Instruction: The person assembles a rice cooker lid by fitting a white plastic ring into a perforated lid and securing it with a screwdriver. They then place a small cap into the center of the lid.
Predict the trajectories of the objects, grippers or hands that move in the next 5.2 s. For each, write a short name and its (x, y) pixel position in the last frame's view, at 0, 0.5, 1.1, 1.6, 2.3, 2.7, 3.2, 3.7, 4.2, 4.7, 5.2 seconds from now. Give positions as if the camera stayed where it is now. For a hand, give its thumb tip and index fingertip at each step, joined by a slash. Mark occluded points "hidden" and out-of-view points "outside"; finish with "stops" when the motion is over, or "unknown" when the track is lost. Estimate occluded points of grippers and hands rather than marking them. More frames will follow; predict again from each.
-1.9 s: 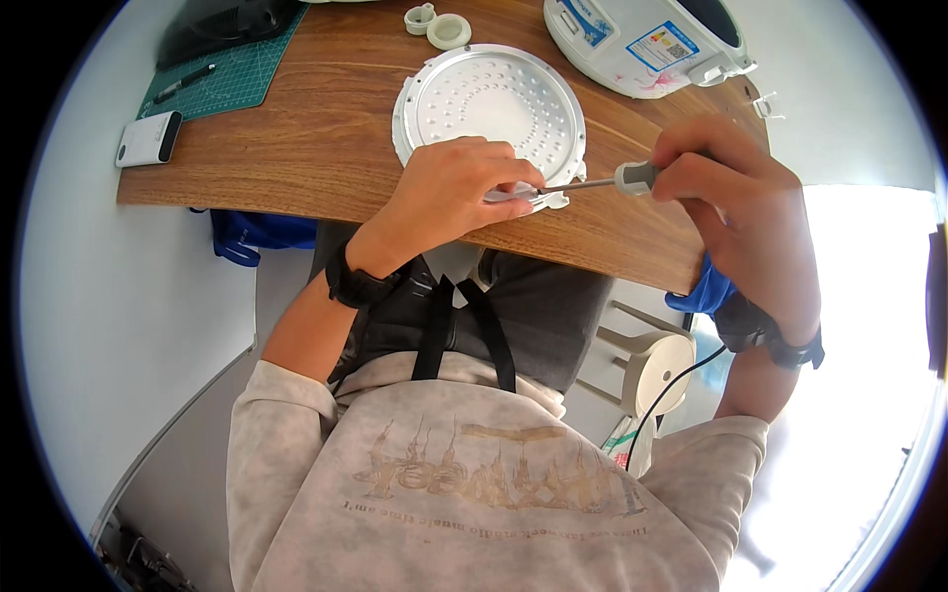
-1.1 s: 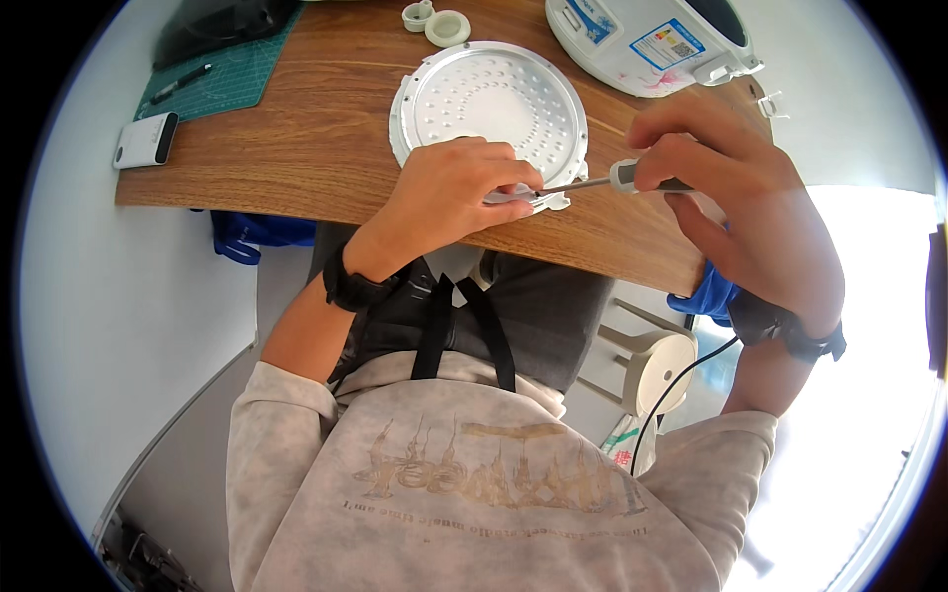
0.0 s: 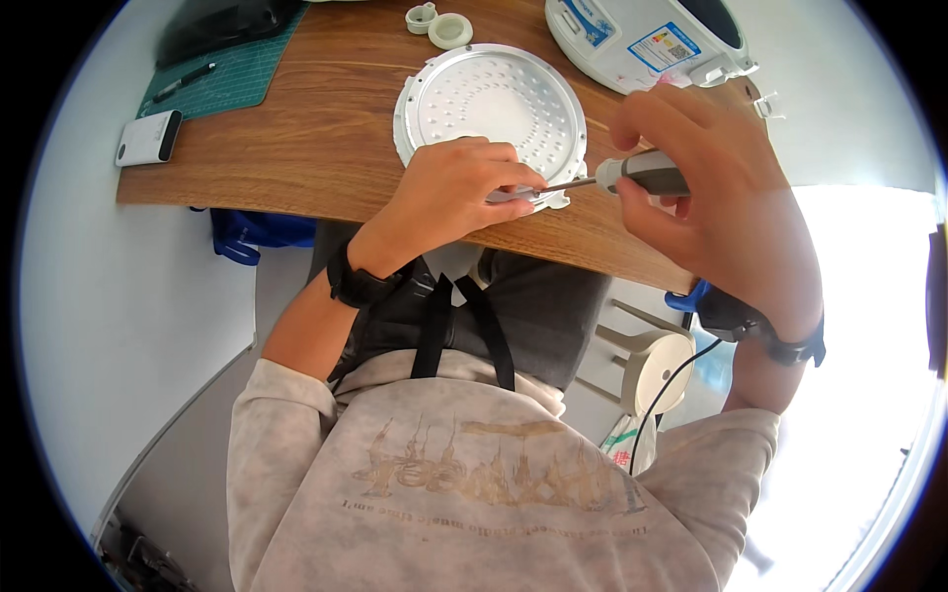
gray and white screwdriver: (610, 175) (633, 156) (627, 141) (623, 136) (613, 148) (621, 168) (679, 195) (668, 214) (648, 200) (642, 196) (636, 200)
left hand: (529, 209)/(536, 190) (524, 206)/(535, 185) (526, 206)/(535, 187) (526, 208)/(533, 184) (525, 208)/(534, 186) (524, 206)/(535, 182) (512, 200)/(515, 185) stops
right hand: (633, 171)/(634, 147) (663, 151)/(667, 129) (662, 136)/(656, 111) (658, 130)/(651, 106) (647, 148)/(639, 120) (632, 158)/(657, 144) (702, 201)/(711, 194) (690, 224)/(698, 217) (673, 211)/(680, 193) (669, 203)/(677, 187) (663, 203)/(671, 193)

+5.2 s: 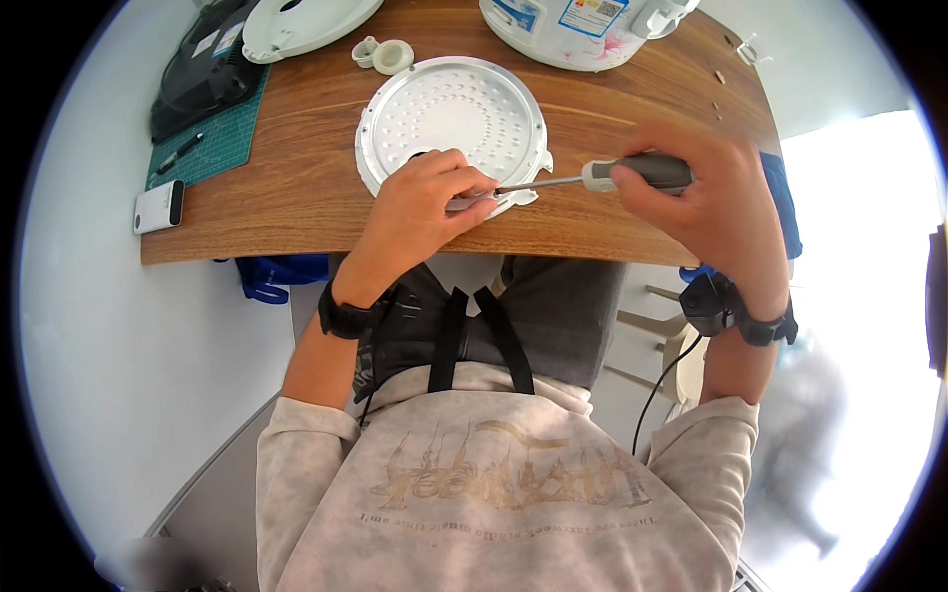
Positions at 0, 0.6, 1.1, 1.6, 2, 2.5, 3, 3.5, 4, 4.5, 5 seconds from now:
gray and white screwdriver: (597, 176) (533, 158) (530, 159) (534, 129) (533, 152) (571, 161) (547, 165) (551, 162) (681, 171) (691, 193) (671, 189)
left hand: (489, 205)/(488, 188) (494, 206)/(486, 197) (494, 211)/(486, 197) (494, 207)/(497, 191) (498, 206)/(498, 189) (499, 206)/(496, 191) (497, 208)/(495, 195) (494, 209)/(496, 192) (490, 209)/(493, 188) (478, 208)/(484, 189) (469, 223)/(477, 199)
right hand: (625, 173)/(635, 160) (558, 169)/(545, 129) (553, 178)/(547, 129) (494, 147)/(554, 100) (552, 143)/(549, 104) (633, 176)/(614, 133) (593, 180)/(576, 143) (544, 161)/(584, 123) (711, 170)/(725, 172) (708, 199)/(713, 205) (679, 213)/(696, 207)

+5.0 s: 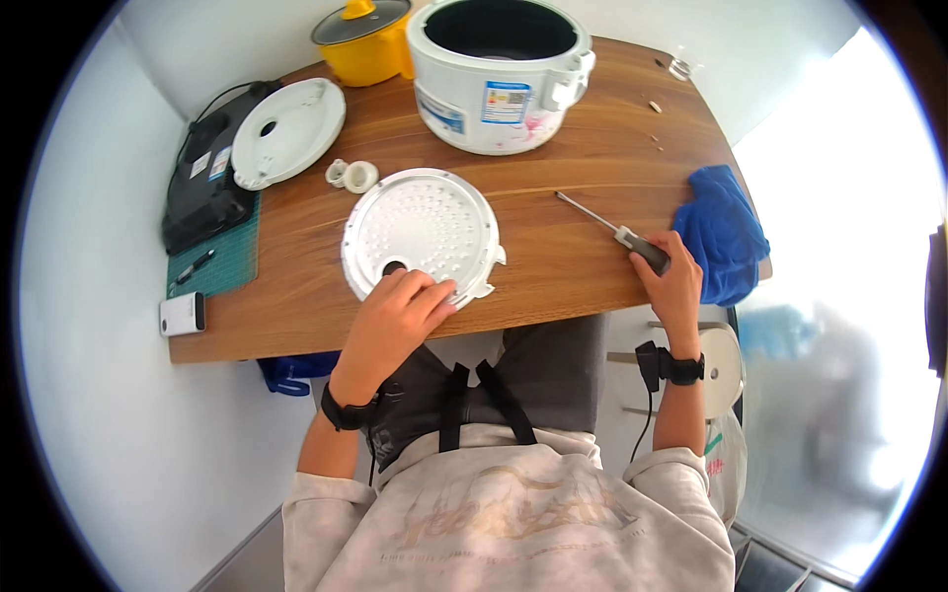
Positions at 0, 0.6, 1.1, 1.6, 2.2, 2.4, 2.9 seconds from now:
white plastic ring: (360, 176) (360, 176) (360, 176) (359, 177) (296, 214) (292, 225) hidden
left hand: (447, 311)/(449, 290) (345, 276)/(335, 247) (351, 243)/(337, 222) (355, 201)/(362, 163) (302, 230)/(294, 206) (297, 244)/(284, 211) (356, 188)/(363, 157)
right hand: (637, 254)/(652, 244) (646, 258)/(664, 234) (642, 277)/(661, 249) (647, 284)/(659, 263) (657, 285)/(665, 267) (651, 281)/(659, 264) (651, 296)/(658, 278)

